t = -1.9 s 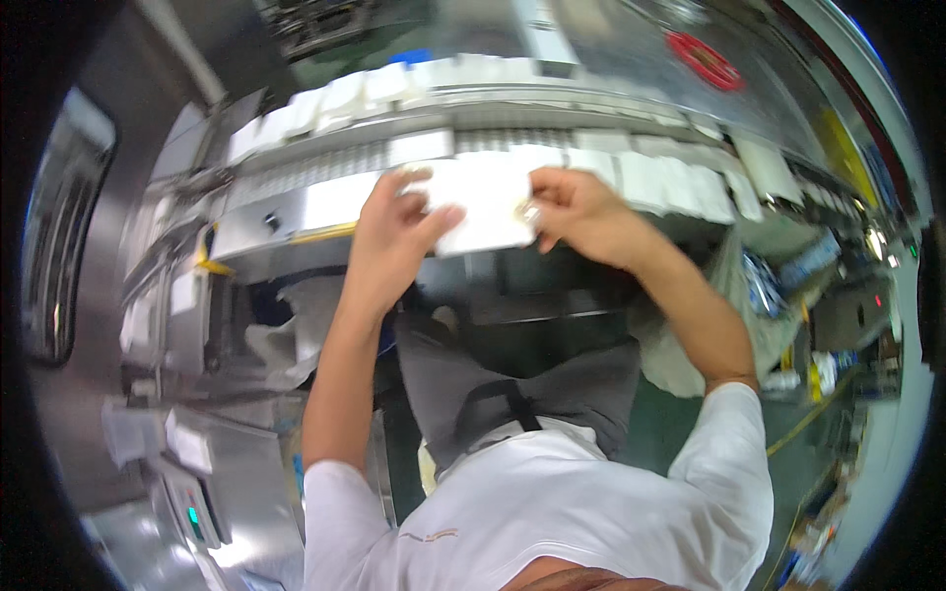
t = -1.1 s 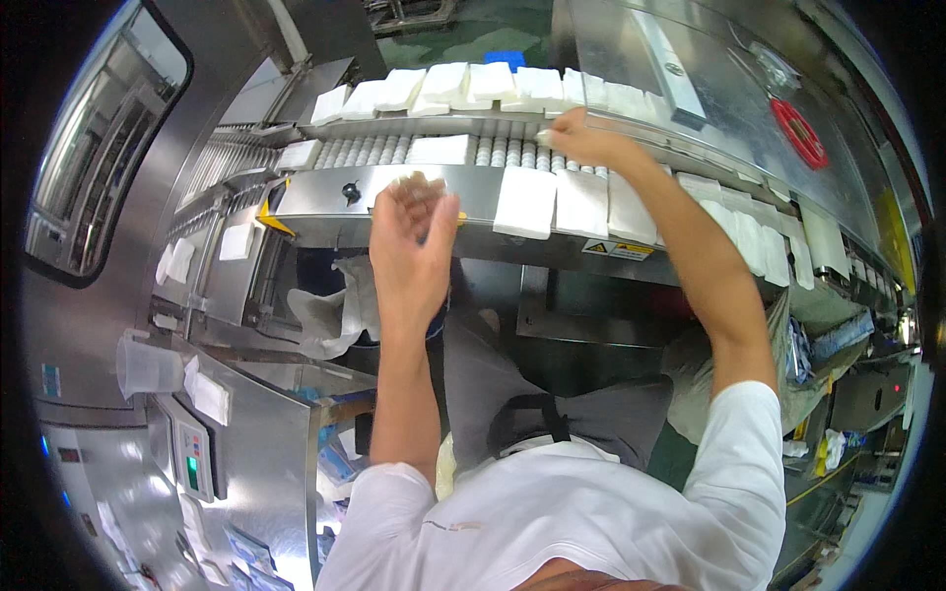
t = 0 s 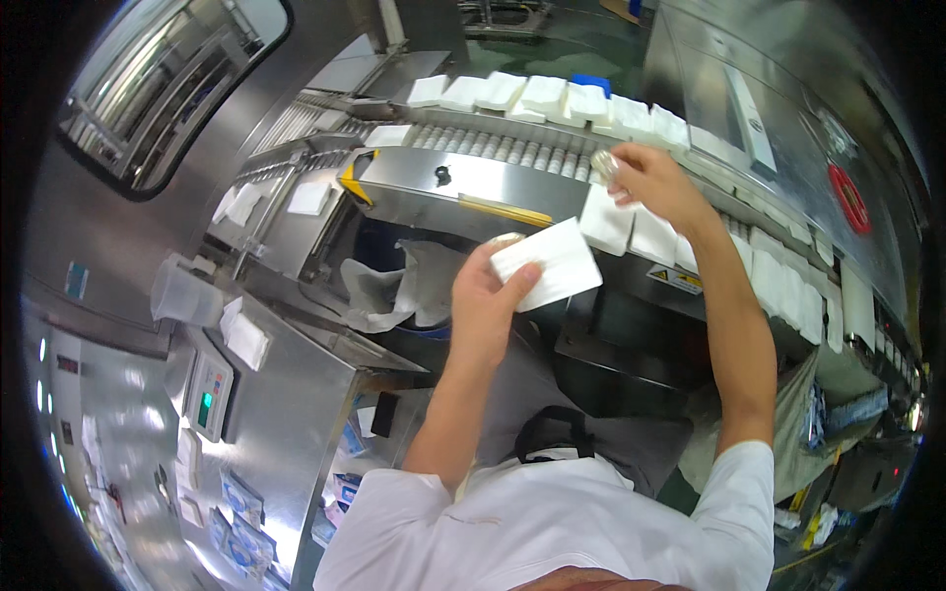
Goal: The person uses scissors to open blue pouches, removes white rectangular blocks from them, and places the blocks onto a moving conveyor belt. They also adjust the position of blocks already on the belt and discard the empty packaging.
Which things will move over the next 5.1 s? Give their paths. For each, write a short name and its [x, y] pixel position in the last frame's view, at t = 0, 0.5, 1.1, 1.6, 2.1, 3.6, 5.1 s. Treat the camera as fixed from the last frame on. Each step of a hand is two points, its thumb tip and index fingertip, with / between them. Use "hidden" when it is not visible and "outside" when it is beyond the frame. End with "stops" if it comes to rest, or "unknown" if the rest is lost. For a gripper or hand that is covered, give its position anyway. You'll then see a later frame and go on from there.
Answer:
white rectangular block: [547, 263] [491, 315] [522, 325] [533, 314] [598, 295] hidden hidden
white rectangular block: [389, 136] [506, 153] [593, 146] hidden hidden hidden hidden
left hand: [534, 264]/[518, 241] [493, 320]/[479, 294] [515, 330]/[501, 302] [526, 317]/[509, 286] [600, 304]/[583, 261] [599, 374]/[593, 331] [587, 384]/[578, 340]
right hand: [612, 164]/[604, 170] [534, 157]/[555, 160] [606, 137]/[604, 141] [633, 160]/[632, 158] [634, 315]/[632, 294] [714, 346]/[725, 330] [756, 161]/[759, 140]

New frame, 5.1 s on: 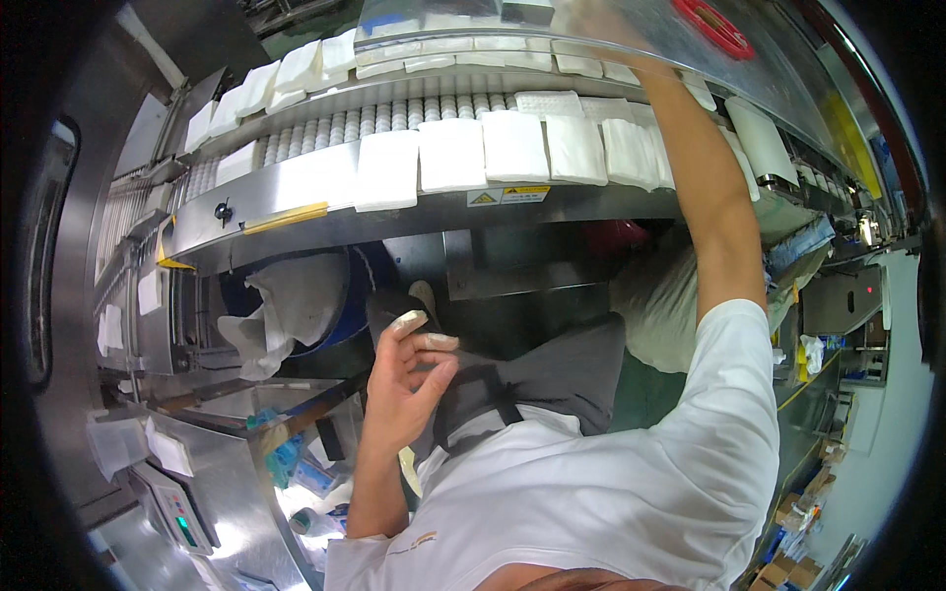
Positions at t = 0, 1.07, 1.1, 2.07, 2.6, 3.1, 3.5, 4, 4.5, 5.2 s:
blue dolphin-print pouch: [262, 589] [262, 589] [262, 589] [262, 589] [262, 589] [262, 589] [262, 589] [262, 589] [262, 589] [216, 555]
white rectangular block: hidden [546, 335] [544, 339] [477, 323] [293, 335] [177, 425] [160, 361] [284, 412] [218, 495] [217, 482]
left hand: [454, 366]/[425, 321] [519, 333]/[502, 299] [516, 337]/[500, 299] [476, 337]/[446, 293] [314, 313]/[279, 273] [183, 402]/[172, 391] [159, 357]/[154, 339] [292, 403]/[266, 347] [218, 461]/[201, 451] [199, 546]/[177, 548]
right hand: [576, 25]/[574, 2] [569, 336]/[562, 305] [569, 337]/[561, 307] [507, 329]/[500, 299] [470, 357]/[460, 334] [467, 347]/[458, 333] [482, 350]/[474, 336] [404, 422]/[362, 349] [442, 361]/[416, 326] [426, 399]/[405, 376]

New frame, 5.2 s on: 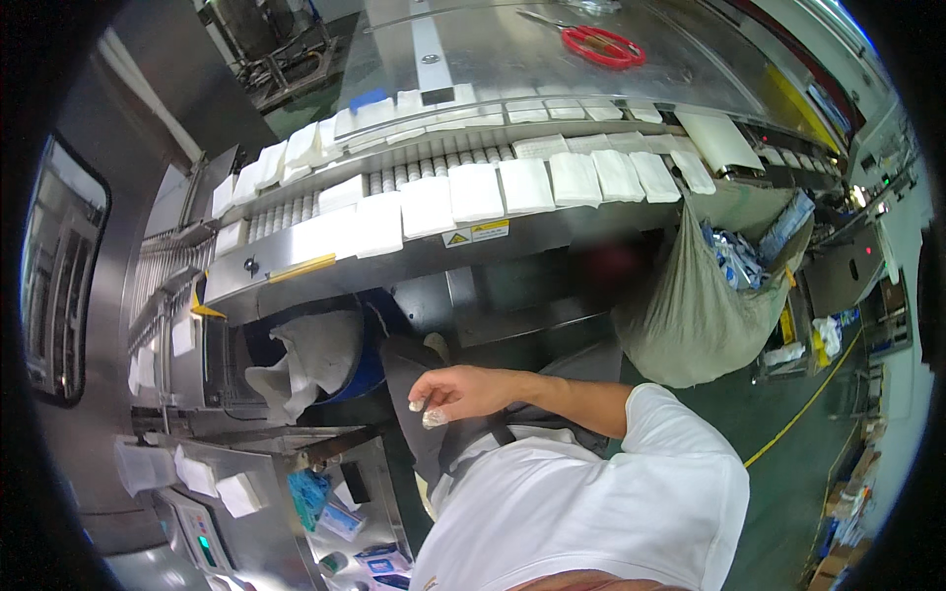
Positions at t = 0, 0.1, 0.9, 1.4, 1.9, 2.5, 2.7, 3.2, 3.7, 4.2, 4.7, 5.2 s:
red-handled scissors: [594, 43] [594, 43] [594, 43] [594, 43] [604, 51] [716, 160] [580, 349] [546, 392] [708, 123] [556, 42] [592, 55] [592, 55]
blue dolphin-print pouch: [232, 568] [225, 559] [459, 377] [476, 411] [470, 406] [431, 377] [407, 312] [421, 298] [445, 336] [478, 341] [505, 332] [503, 355]
left hand: [217, 568]/[194, 568] [231, 549]/[199, 540] [489, 412]/[444, 354] [471, 400]/[464, 388] [450, 372]/[460, 375] [444, 399]/[430, 368] [425, 332]/[407, 308] [438, 312]/[423, 295] [450, 350]/[444, 331] [466, 351]/[482, 338] [458, 321]/[477, 316] [480, 307]/[491, 308]
right hand: [431, 421]/[413, 404] [431, 426]/[410, 413] [481, 376]/[479, 368] [486, 397]/[486, 385] [601, 45]/[628, 47] [692, 184]/[701, 130] [570, 371]/[568, 350] [531, 409]/[539, 389] [710, 132]/[719, 91] [591, 63]/[584, 25] [542, 348]/[535, 336] [538, 344]/[531, 337]

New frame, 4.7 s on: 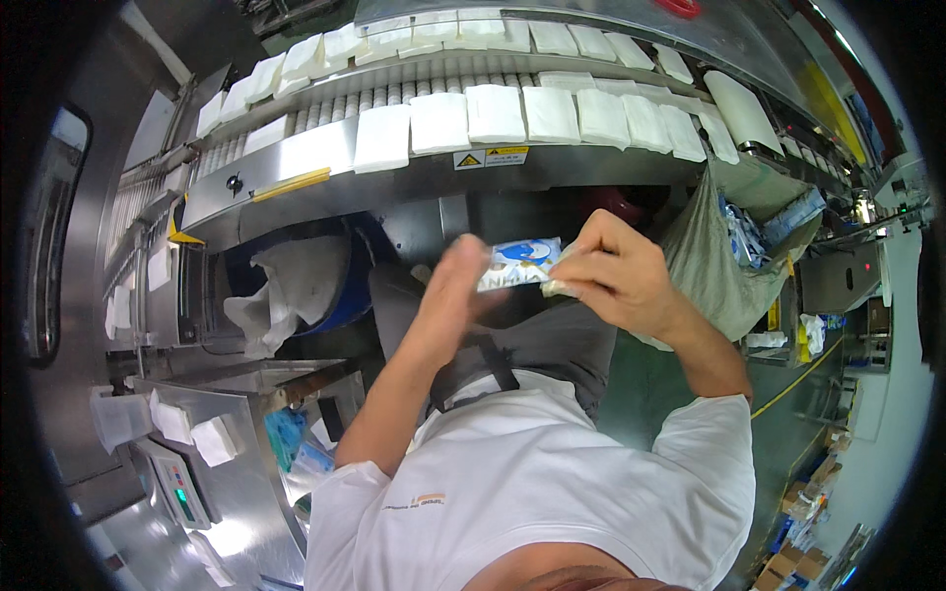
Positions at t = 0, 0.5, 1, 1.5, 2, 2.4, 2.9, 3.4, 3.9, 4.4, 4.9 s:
blue dolphin-print pouch: [520, 264] [520, 290] [479, 254] [521, 268] [537, 293] [514, 348] [517, 350] [509, 376] [499, 358] [508, 353] [498, 357]
white rectangular block: hidden hidden hidden hidden [602, 198] [581, 232] [591, 252] [592, 276] [577, 283] stops
left hand: [471, 246]/[490, 243] [505, 232]/[514, 235] [427, 183]/[445, 185] [514, 244]/[513, 236] [487, 231]/[491, 225] [569, 275]/[561, 237] [573, 284]/[560, 241] [579, 315]/[571, 254] [563, 303]/[554, 269] [575, 322]/[561, 247] [572, 304]/[562, 259]
right hand: [565, 286]/[562, 271] [564, 281]/[560, 273] [537, 331]/[539, 320] [538, 279]/[536, 249] [639, 212]/[631, 197] [622, 240]/[615, 218] [613, 263]/[617, 217] [610, 279]/[627, 236] [588, 297]/[595, 251] [601, 277]/[602, 255] [596, 286]/[597, 258]

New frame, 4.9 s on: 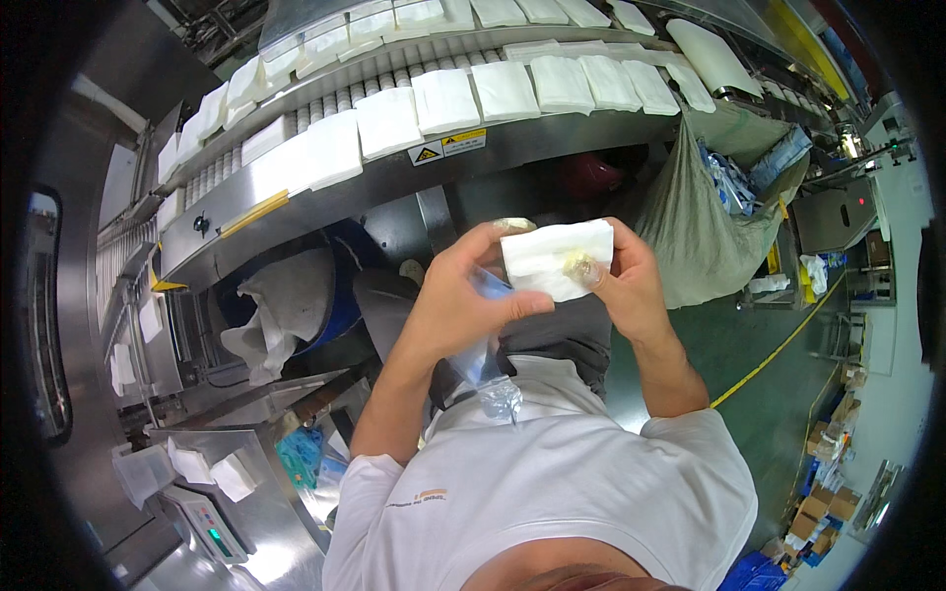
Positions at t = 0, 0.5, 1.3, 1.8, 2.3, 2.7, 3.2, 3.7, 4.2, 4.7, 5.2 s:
blue dolphin-print pouch: [482, 359] [475, 343] [453, 342] [609, 234] [727, 159] hidden hidden hidden hidden hidden hidden
white rectangular block: [234, 476] [234, 476] [234, 476] [234, 476] [234, 476] [234, 476] [234, 476] [302, 548] [335, 434] [395, 145] hidden
white rectangular block: [557, 260] [546, 239] hidden hidden hidden hidden hidden hidden hidden hidden hidden
white rectangular block: hidden hidden hidden hidden hidden hidden hidden hidden hidden [197, 314] [368, 170]
left hand: [551, 292]/[534, 244] [528, 261]/[513, 224] [472, 272]/[453, 246] [588, 243]/[541, 179] [348, 280]/[308, 264] [266, 413]/[233, 408] outside [302, 560]/[283, 559] [315, 530]/[295, 504] [338, 507]/[318, 481] [359, 503]/[343, 478]
right hand: [575, 267]/[573, 236] [574, 228]/[557, 216] [659, 17]/[666, 18] [619, 260]/[619, 255] [732, 151]/[736, 137] [305, 313]/[266, 305] [305, 505]/[291, 500] [303, 554]/[306, 530] [347, 453]/[322, 417] [433, 103]/[444, 107] [402, 149]/[427, 140]

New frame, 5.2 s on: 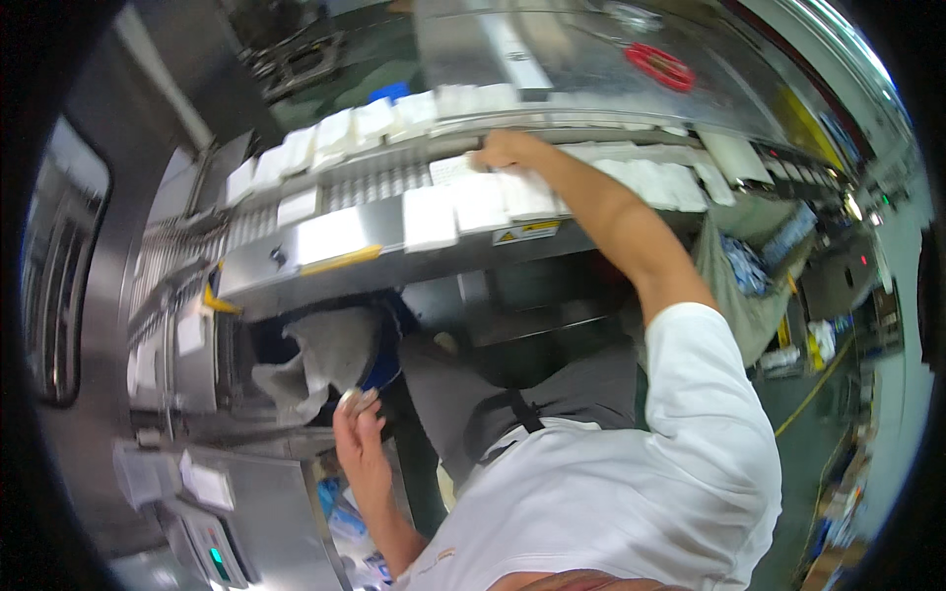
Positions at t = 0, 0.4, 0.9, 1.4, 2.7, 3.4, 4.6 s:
white rectangular block: [452, 170] [473, 145] [404, 309] [384, 338] [418, 284] [429, 172] hidden
left hand: [364, 414]/[356, 394] [375, 392]/[363, 367] [402, 318]/[375, 297] [382, 349]/[349, 332] [420, 288]/[397, 269] [428, 366]/[391, 336] [322, 557]/[301, 565]
right hand: [475, 168]/[492, 168] [473, 121]/[487, 124] [419, 303]/[416, 272] [451, 197]/[439, 198] [450, 293]/[435, 276] [473, 137]/[481, 129] [502, 367]/[488, 358]

